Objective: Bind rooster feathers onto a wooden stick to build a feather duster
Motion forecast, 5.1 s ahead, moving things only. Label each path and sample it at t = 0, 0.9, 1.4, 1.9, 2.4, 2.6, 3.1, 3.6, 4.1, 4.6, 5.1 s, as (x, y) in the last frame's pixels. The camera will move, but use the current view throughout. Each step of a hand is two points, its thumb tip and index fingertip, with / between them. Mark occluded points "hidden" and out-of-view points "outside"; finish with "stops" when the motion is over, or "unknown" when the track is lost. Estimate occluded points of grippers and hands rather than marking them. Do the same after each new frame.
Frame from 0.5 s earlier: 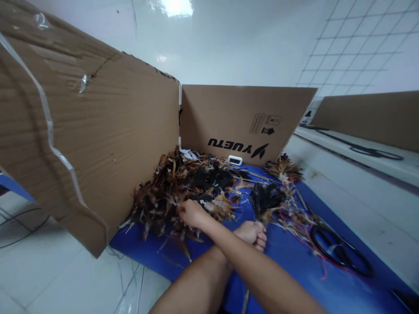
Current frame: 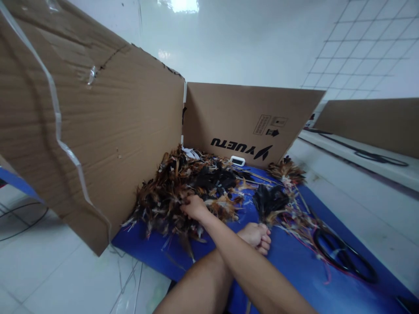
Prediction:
wooden stick with bound feathers: (262, 236) (261, 238) (264, 230) (266, 231) (267, 230) (267, 231) (268, 231) (269, 229) (272, 234) (280, 235) (286, 237)
brown feather tuft: (184, 201) (241, 190) (281, 208) (281, 214) (282, 215) (279, 216) (278, 215) (277, 212) hidden hidden hidden
right hand: (182, 208)/(184, 210) (237, 195)/(235, 200) (276, 213)/(275, 219) (273, 219)/(275, 228) (274, 220)/(277, 228) (271, 221)/(276, 229) (272, 221)/(278, 228) (271, 217)/(277, 229) (267, 213)/(271, 225) unknown

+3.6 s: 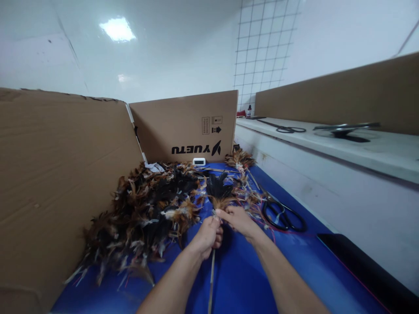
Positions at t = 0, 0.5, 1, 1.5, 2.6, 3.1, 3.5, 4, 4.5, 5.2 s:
wooden stick with bound feathers: (217, 222) (220, 226) (223, 225) (225, 226) (215, 225) (215, 227) (216, 227) (217, 227) (210, 230) (212, 227)
dark feather tuft: hidden hidden hidden hidden hidden hidden hidden (147, 213) (166, 191) (215, 201)
left hand: (221, 212)/(222, 224) (228, 223)/(226, 231) (229, 221)/(229, 229) (225, 220)/(233, 227) (220, 215)/(220, 224) unknown

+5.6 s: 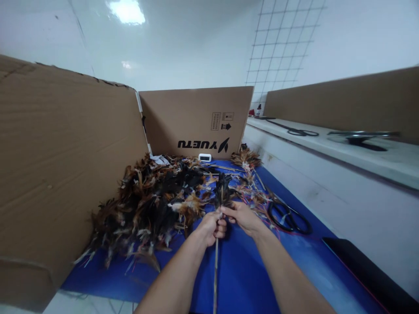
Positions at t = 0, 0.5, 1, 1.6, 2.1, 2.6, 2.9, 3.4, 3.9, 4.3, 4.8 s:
left hand: (224, 209)/(225, 217) (222, 208)/(223, 217) (224, 206)/(225, 217) (228, 209)/(225, 216) (232, 209)/(229, 221) (235, 211)/(232, 222) (232, 211)/(231, 219) (230, 211)/(232, 219) (228, 211)/(234, 221) (230, 212)/(230, 219) (231, 213)/(231, 220)
right hand: (221, 208)/(223, 211) (219, 209)/(224, 210) (220, 209)/(226, 210) (225, 201)/(230, 206) (216, 206)/(220, 216) (219, 203)/(217, 214) stops

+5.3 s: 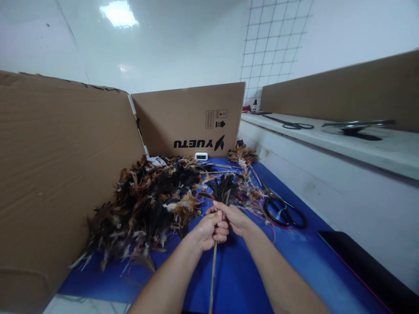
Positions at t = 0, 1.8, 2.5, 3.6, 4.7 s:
tan and white feather tuft: hidden hidden (91, 239) (170, 201) (205, 195)
left hand: (224, 210)/(222, 218) (218, 208)/(223, 209) (219, 214)/(215, 216) (222, 217)/(217, 218) (215, 206)/(215, 214)
right hand: (214, 203)/(210, 213) (165, 219)/(158, 221) (98, 240)/(98, 242) (183, 187)/(184, 186) (220, 205)/(218, 202)

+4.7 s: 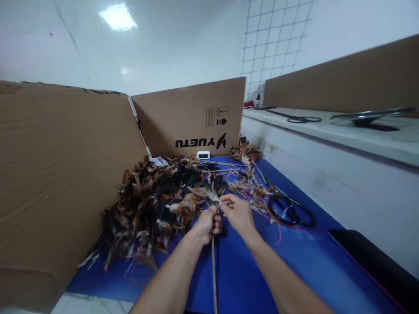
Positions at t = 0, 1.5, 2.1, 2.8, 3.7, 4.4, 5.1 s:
wooden stick with bound feathers: (213, 219) (213, 218) (216, 218) (216, 218) (223, 219) stops
tan and white feather tuft: (206, 194) (211, 194) (216, 195) (215, 194) (227, 193) (233, 191) (234, 191)
left hand: (217, 205)/(217, 213) (218, 204)/(219, 213) (222, 206)/(218, 216) (223, 206)/(219, 215) (231, 212)/(230, 223) (224, 207)/(229, 218) (226, 210)/(227, 220)
right hand: (222, 204)/(220, 201) (218, 210)/(217, 215) (221, 204)/(222, 210) (220, 200)/(225, 210) (216, 202)/(214, 212) stops

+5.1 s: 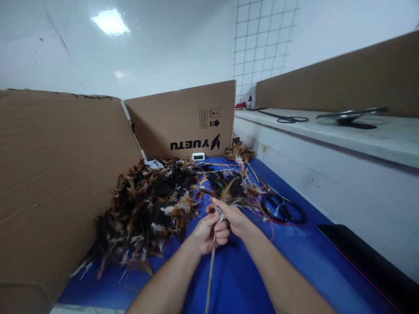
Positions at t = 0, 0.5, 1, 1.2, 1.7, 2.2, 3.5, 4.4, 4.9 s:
wooden stick with bound feathers: (217, 222) (218, 222) (218, 222) (218, 222) (219, 222) (220, 224) (218, 223) (214, 220) (208, 217)
tan and white feather tuft: (227, 192) (226, 192) (223, 192) (223, 192) (226, 192) (227, 193) (222, 193) (219, 192) (214, 192)
left hand: (219, 211)/(220, 221) (221, 212)/(222, 221) (224, 215)/(225, 220) (223, 216)/(220, 220) (223, 217)/(223, 220) (225, 218)/(230, 223) (222, 216)/(220, 221) (218, 212)/(215, 219) (214, 206)/(214, 212)
right hand: (213, 200)/(209, 211) (213, 201)/(209, 212) (211, 201)/(208, 214) (212, 202)/(208, 214) (213, 203)/(210, 213) (213, 204)/(210, 215) (210, 205)/(209, 215) (208, 202)/(206, 213) (228, 191)/(219, 202)

